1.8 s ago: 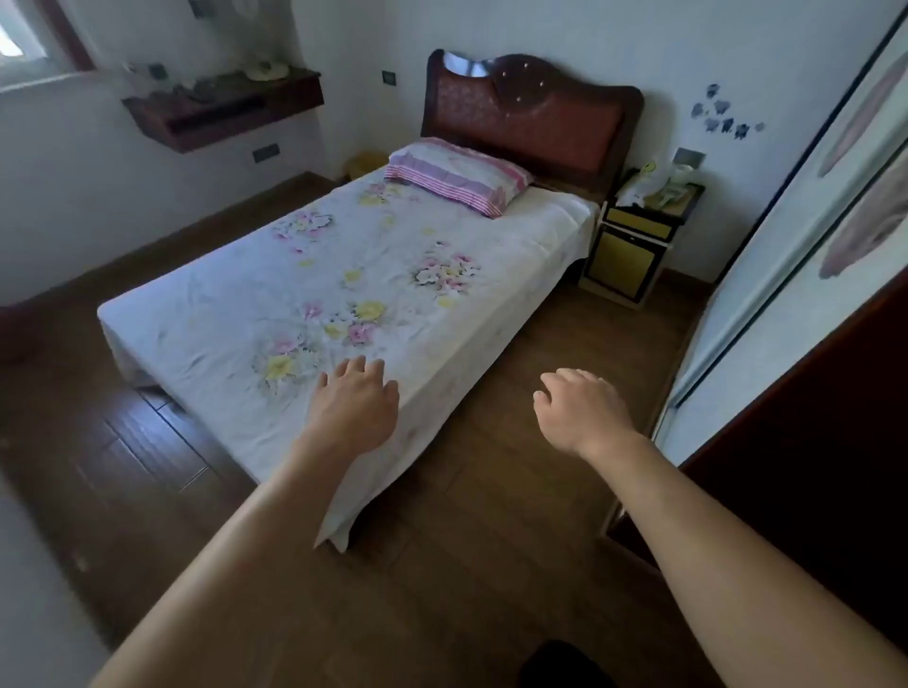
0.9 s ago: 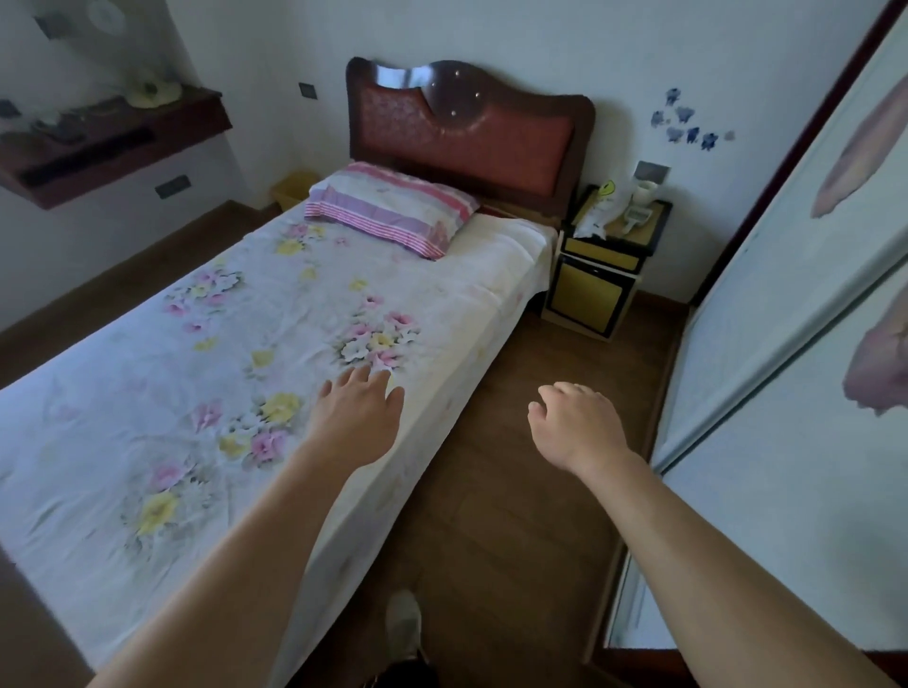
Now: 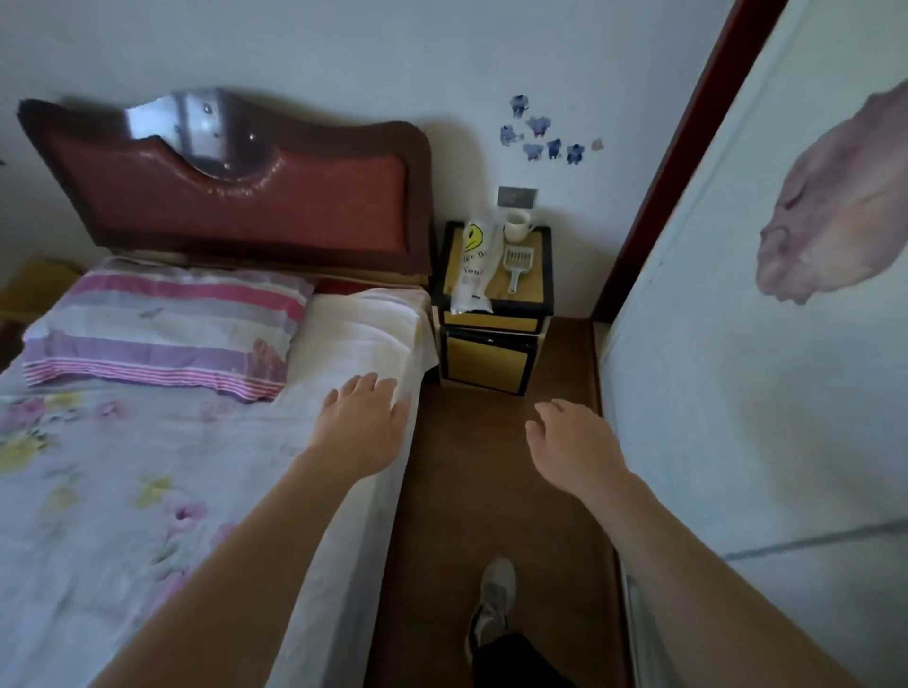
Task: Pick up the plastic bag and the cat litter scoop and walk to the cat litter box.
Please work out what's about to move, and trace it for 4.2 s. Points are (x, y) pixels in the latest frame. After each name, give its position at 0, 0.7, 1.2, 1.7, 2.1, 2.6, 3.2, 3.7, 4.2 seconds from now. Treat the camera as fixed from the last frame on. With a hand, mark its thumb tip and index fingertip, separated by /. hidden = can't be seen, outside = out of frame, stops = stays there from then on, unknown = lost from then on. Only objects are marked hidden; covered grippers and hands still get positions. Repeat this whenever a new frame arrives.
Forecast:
translucent plastic bag with yellow smiley face: (477, 264) (477, 264) (477, 264) (476, 268) (471, 256) (455, 217) (390, 231) (65, 587) hidden
pale blue slotted litter scoop: (516, 264) (516, 264) (516, 264) (517, 262) (515, 259) (524, 218) (484, 197) (199, 406) hidden
left hand: (401, 399)/(394, 380) (457, 240)/(454, 246) (486, 259)/(461, 259) (473, 274)/(465, 273) (468, 264)/(462, 262) (452, 228)/(441, 228) (395, 247)/(387, 257) (114, 610)/(103, 649) unknown
right hand: (530, 418)/(538, 410) (529, 252)/(535, 257) (519, 267)/(525, 276) (512, 276)/(517, 277) (510, 267)/(511, 280) (521, 234)/(520, 237) (490, 215)/(497, 223) (236, 433)/(260, 440) outside

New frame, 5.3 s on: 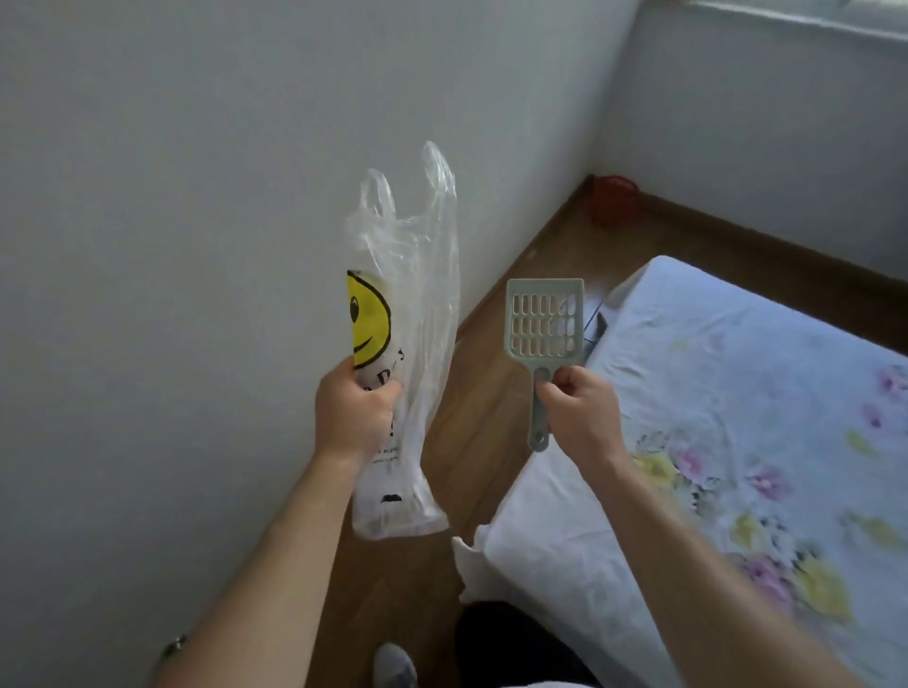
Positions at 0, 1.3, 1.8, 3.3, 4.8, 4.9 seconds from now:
translucent plastic bag with yellow smiley face: (403, 355) (662, 64) (778, 32) outside outside outside
pale blue slotted litter scoop: (543, 345) (718, 99) (822, 59) outside outside outside
left hand: (396, 377)/(399, 387) (648, 80)/(652, 68) (761, 42)/(761, 39) outside outside outside
right hand: (543, 382)/(543, 400) (701, 119)/(699, 120) (803, 79)/(800, 81) outside outside outside

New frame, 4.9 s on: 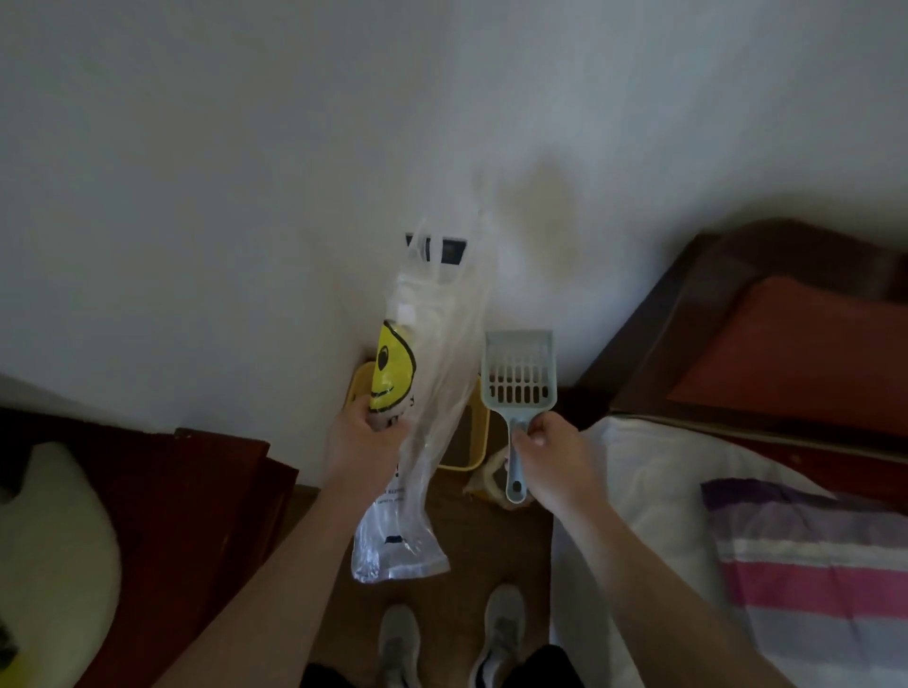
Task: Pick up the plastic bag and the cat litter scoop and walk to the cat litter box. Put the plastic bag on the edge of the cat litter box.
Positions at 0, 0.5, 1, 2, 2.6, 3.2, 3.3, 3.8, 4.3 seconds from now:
translucent plastic bag with yellow smiley face: (420, 401) (425, 428) (418, 420) (418, 427) (409, 447) (386, 469) (391, 464) (390, 477) (378, 489)
pale blue slotted litter scoop: (518, 393) (473, 414) (454, 413) (450, 426) (426, 468) stops
left hand: (403, 422)/(393, 426) (419, 427)/(418, 421) (413, 416)/(412, 412) (414, 423)/(410, 415) (410, 445)/(401, 435) (368, 472)/(342, 446) (363, 468)/(341, 449) (387, 466)/(389, 464) (389, 466)/(387, 467)
right hand: (517, 423)/(515, 433) (472, 428)/(471, 434) (453, 421)/(451, 425) (453, 428)/(452, 429) (431, 427)/(431, 423) (410, 447)/(414, 451) (412, 446)/(415, 455) (418, 457)/(417, 463) (392, 481)/(392, 476)

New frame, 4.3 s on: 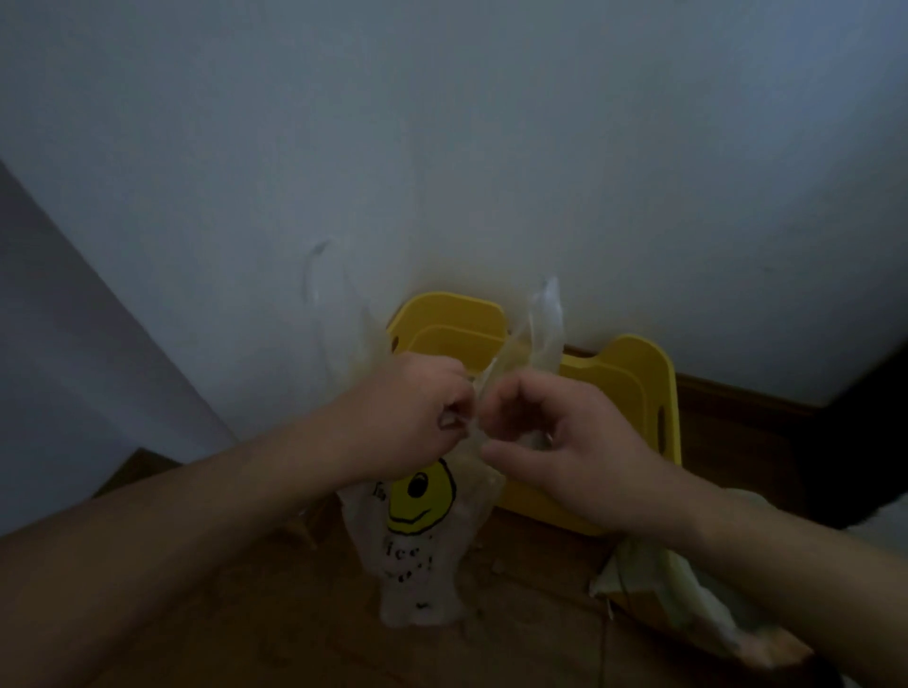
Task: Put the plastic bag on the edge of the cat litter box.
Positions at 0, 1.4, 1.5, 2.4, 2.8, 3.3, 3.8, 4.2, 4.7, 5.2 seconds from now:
translucent plastic bag with yellow smiley face: (426, 475) (479, 555) (474, 559) (441, 497) (445, 513) (452, 517) (466, 525) (478, 560) (457, 539) (443, 527)
left hand: (462, 428)/(457, 422) (414, 596)/(438, 493) (413, 574)/(431, 481) (428, 508)/(432, 416) (401, 566)/(409, 421) (380, 554)/(410, 417) (427, 538)/(452, 465) (425, 573)/(473, 504) (405, 529)/(421, 517) (369, 527)/(365, 525)
right hand: (477, 446)/(480, 423) (498, 460)/(498, 471) (500, 464)/(508, 478) (482, 532)/(437, 459) (502, 583)/(481, 435) (502, 549)/(494, 446) (479, 492)/(481, 488) (476, 513)/(504, 526) (500, 501)/(534, 519) (526, 558)/(539, 485)

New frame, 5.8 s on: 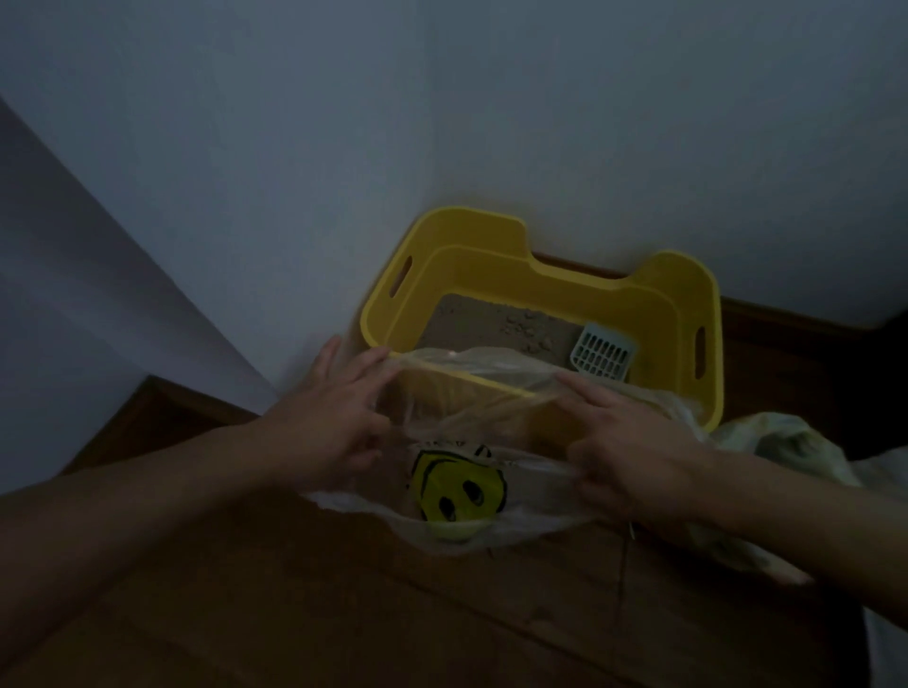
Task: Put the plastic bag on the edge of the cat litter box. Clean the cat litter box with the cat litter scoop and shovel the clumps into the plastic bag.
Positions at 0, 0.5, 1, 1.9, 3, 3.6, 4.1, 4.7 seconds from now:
translucent plastic bag with yellow smiley face: (475, 454) (475, 471) (482, 479) (483, 478) (498, 455) (507, 456) (498, 472) (489, 480)
pale blue slotted litter scoop: (600, 362) (600, 362) (600, 362) (600, 362) (596, 341) (594, 341) (599, 344) (602, 378)
left hand: (380, 457)/(373, 449) (475, 376)/(496, 354) (495, 363)/(501, 359) (473, 375)/(476, 380) (486, 365)/(475, 366) (497, 364)/(485, 364) (473, 373)/(475, 372) (462, 381)/(464, 372)
right hand: (568, 483)/(578, 479) (562, 514)/(567, 503) (559, 515)/(564, 515) (552, 449)/(555, 430) (558, 391)/(584, 387) (582, 383)/(592, 380) (623, 372)/(630, 361) (626, 369)/(627, 370)

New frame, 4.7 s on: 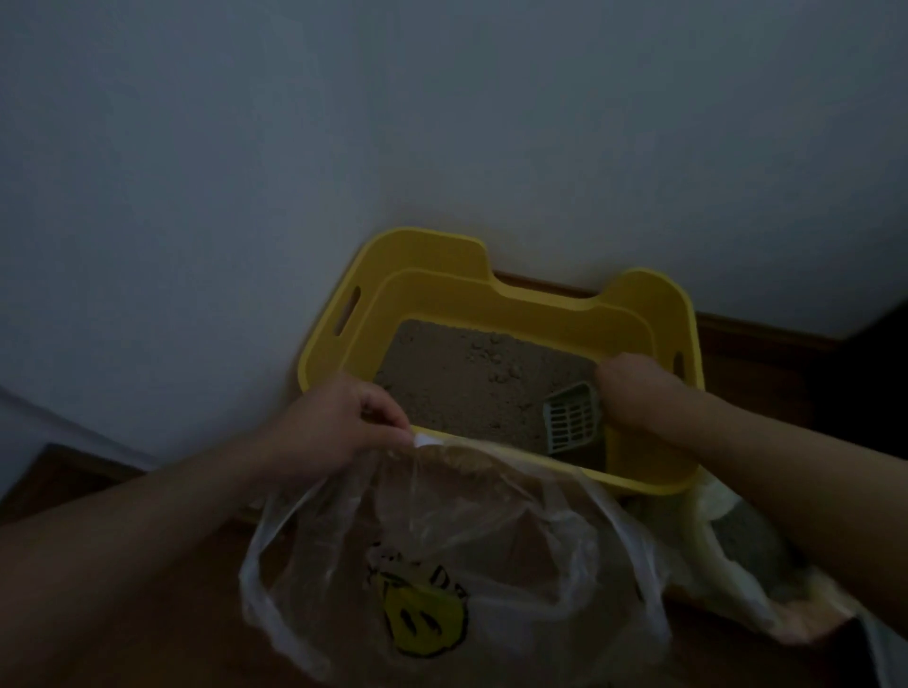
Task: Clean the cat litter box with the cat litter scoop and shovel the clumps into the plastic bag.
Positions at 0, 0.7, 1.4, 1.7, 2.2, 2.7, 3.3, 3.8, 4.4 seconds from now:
translucent plastic bag with yellow smiley face: (454, 560) (433, 539) (422, 529) (423, 526) (431, 532) (428, 535) (425, 551) (424, 564) (408, 554)
pale blue slotted litter scoop: (577, 416) (450, 410) (420, 393) (420, 393) (414, 386) (430, 371) (463, 368) (467, 397) (424, 488)
left hand: (417, 438)/(419, 428) (405, 425)/(406, 418) (405, 429)/(404, 423) (408, 429)/(404, 423) (407, 429)/(405, 423) (403, 428)/(403, 420) (409, 420)/(411, 413) (392, 413)/(389, 421) (383, 406)/(380, 411)
right hand: (602, 401)/(603, 401) (473, 418)/(484, 421) (444, 395)/(443, 400) (451, 398)/(440, 398) (448, 400)/(436, 390) (473, 385)/(461, 379) (514, 380)/(500, 369) (540, 410)/(521, 392) (507, 499)/(490, 484)

